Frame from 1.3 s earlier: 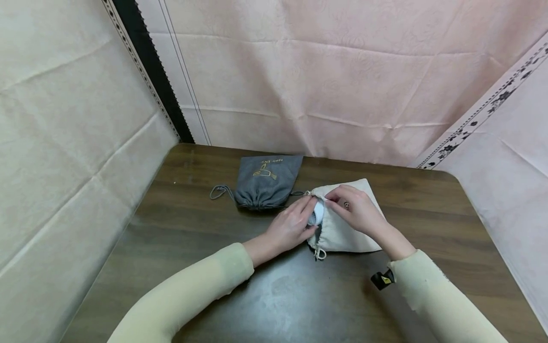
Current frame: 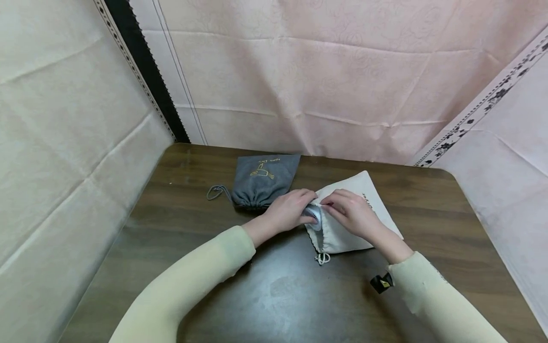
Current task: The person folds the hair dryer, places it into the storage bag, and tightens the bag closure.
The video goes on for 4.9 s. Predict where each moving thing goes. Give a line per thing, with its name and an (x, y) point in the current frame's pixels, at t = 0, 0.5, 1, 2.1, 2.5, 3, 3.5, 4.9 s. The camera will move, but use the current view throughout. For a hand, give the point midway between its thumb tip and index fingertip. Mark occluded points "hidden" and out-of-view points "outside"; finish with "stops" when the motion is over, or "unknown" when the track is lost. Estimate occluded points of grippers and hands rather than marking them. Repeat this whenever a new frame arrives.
white drawstring storage bag: (348, 223) (355, 212) (352, 212) (342, 207) (343, 209) (343, 209) (344, 204) (347, 191)
light blue folded hair dryer: (313, 217) (322, 221) (322, 224) hidden hidden hidden (337, 229) hidden
left hand: (315, 210) (320, 216) (307, 211) (309, 234) (306, 236) (305, 235) (304, 217) (277, 194)
right hand: (321, 206) (330, 214) (335, 236) (352, 235) (370, 256) (372, 256) (400, 238) (441, 217)

